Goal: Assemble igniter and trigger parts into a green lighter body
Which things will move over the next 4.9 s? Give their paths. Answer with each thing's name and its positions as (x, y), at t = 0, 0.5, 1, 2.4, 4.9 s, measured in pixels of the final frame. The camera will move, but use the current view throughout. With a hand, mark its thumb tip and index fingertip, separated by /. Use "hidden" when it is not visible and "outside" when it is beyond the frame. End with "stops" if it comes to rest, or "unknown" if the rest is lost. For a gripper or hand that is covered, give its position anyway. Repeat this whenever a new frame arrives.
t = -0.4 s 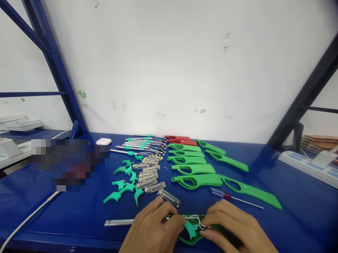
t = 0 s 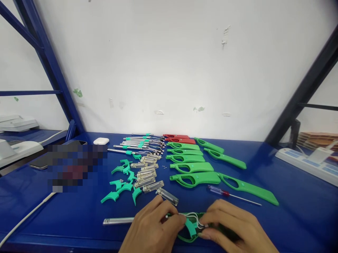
green lighter body with metal nozzle: (202, 226) (203, 226) (205, 225) (201, 225) (183, 238)
left hand: (173, 217)/(185, 222) (168, 216)/(187, 218) (169, 217)/(187, 216) (181, 224)/(189, 219) unknown
right hand: (197, 230)/(199, 230) (200, 227)/(201, 227) (201, 226)/(202, 228) (198, 229)/(204, 238) (177, 196)/(174, 194)

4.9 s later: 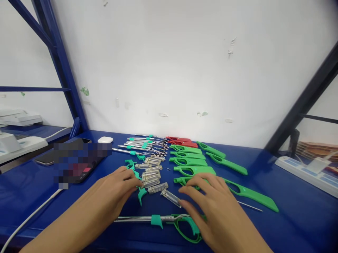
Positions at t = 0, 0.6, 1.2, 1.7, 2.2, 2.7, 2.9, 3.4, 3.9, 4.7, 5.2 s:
clear plastic gas tank: (172, 198) (172, 196) (178, 169) (177, 170) (176, 172) (176, 171) (176, 173) (173, 182) (166, 189) (168, 187) (165, 190)
small metal valve lever: hidden hidden hidden hidden hidden hidden (141, 168) (152, 177) (157, 181) (156, 181) (156, 187)
right hand: (183, 198)/(179, 195) (179, 195)/(177, 196) (183, 171)/(181, 175) (182, 171)/(179, 176) (180, 173)/(178, 176) (178, 173)/(175, 175) (177, 177)/(177, 179) (172, 185)/(167, 180) (165, 197)/(160, 192) (167, 193)/(165, 203) (163, 195)/(165, 216)

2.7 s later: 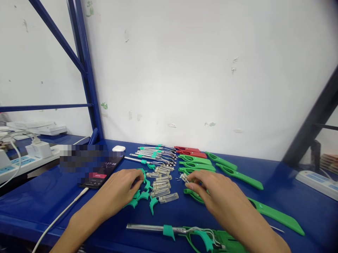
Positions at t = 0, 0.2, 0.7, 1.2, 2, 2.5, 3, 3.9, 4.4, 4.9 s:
green lighter body with metal nozzle: (215, 240) (215, 240) (215, 240) (215, 240) (215, 240) (215, 240) (215, 240) (215, 240) (218, 241) (198, 229)
teal plastic trigger: (206, 240) (206, 240) (206, 240) (206, 240) hidden hidden hidden hidden (207, 239) (186, 225)
clear plastic gas tank: (187, 181) (187, 183) (184, 191) (178, 198) (180, 196) (178, 197) (178, 201) (176, 209) (217, 200) (214, 207)
small metal valve lever: hidden (153, 176) (164, 185) (170, 189) (170, 188) (170, 193) (171, 198) (174, 200) hidden hidden
left hand: (141, 179)/(142, 185) (149, 177)/(154, 179) (162, 183)/(166, 188) (171, 187)/(172, 190) (171, 184)/(169, 191) (172, 187)/(169, 195) (172, 190)/(170, 196) (160, 197)/(171, 208) (184, 238)/(187, 233) (164, 221)/(171, 220)
right hand: (189, 183)/(186, 185) (188, 187)/(188, 189) (183, 195)/(179, 190) (177, 205)/(173, 200) (180, 201)/(178, 211) (176, 202)/(178, 223) (177, 209)/(179, 235) (176, 228)/(185, 249) (210, 206)/(210, 216) (212, 210)/(210, 217)

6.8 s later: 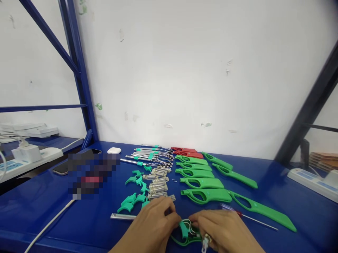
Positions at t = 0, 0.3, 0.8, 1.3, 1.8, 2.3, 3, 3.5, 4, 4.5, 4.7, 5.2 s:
teal plastic trigger: (183, 229) (184, 229) (184, 231) (185, 237) (183, 236) (183, 237) (182, 237) (182, 237) (182, 237) (181, 238) (181, 238) (181, 233)
clear plastic gas tank: (206, 243) (208, 247) (203, 247) (203, 246) (205, 209) (198, 217) (199, 219) (195, 218) (193, 218) (192, 218) (193, 218) (200, 215)
left hand: (170, 219)/(181, 226) (171, 217)/(179, 226) (171, 219)/(179, 228) (179, 222)/(185, 221) (180, 215)/(189, 216) (185, 217)/(191, 220) (181, 217)/(189, 223) (182, 216)/(187, 222) (181, 217)/(187, 225) (177, 220)/(186, 227) (177, 219)/(187, 225) (178, 213)/(186, 221)
right hand: (203, 227)/(195, 234) (200, 225)/(194, 233) (204, 217)/(189, 225) (202, 222)/(189, 227) (203, 211)/(200, 204) (196, 216)/(195, 222) (194, 217)/(194, 222) (198, 213)/(192, 218) (198, 214)/(194, 223) (197, 216)/(193, 223) (197, 215)/(194, 224) (198, 216)/(193, 208)

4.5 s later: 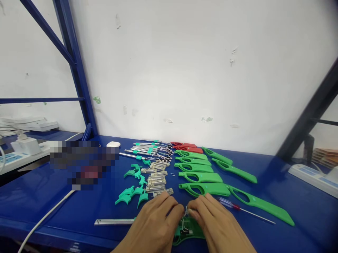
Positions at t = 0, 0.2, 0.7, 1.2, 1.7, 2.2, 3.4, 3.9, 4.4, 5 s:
clear plastic gas tank: (189, 211) (190, 211) (197, 208) (195, 208) (193, 209) (192, 209) stops
left hand: (174, 213)/(183, 219) (174, 212)/(184, 217) (175, 206)/(182, 214) (176, 209)/(184, 215) (176, 209)/(185, 217) (177, 209)/(184, 217) (176, 209)/(185, 217) (174, 210)/(184, 219) (177, 210)/(185, 219) (175, 207)/(185, 214)
right hand: (194, 209)/(189, 216) (194, 209)/(191, 216) (195, 209)/(190, 201) (197, 209)/(191, 206) (197, 212)/(190, 206) (196, 211)/(190, 208) (198, 208)/(191, 210) (196, 212)/(188, 209) stops

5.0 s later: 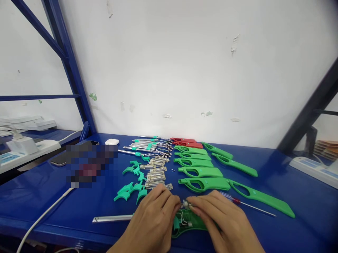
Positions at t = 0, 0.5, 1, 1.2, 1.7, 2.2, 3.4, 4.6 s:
clear plastic gas tank: (190, 204) (191, 207) (191, 208) (192, 211) (190, 216) stops
left hand: (173, 202)/(184, 210) (173, 204)/(183, 213) (189, 227)/(184, 211) (188, 225)/(184, 214) (185, 223)/(184, 219) (187, 222)/(185, 221) (161, 222)/(169, 222) (159, 209)/(165, 216)
right hand: (195, 207)/(187, 203) (194, 209)/(187, 205) (197, 203)/(190, 207) (197, 204)/(191, 213) (194, 211)/(195, 220) stops

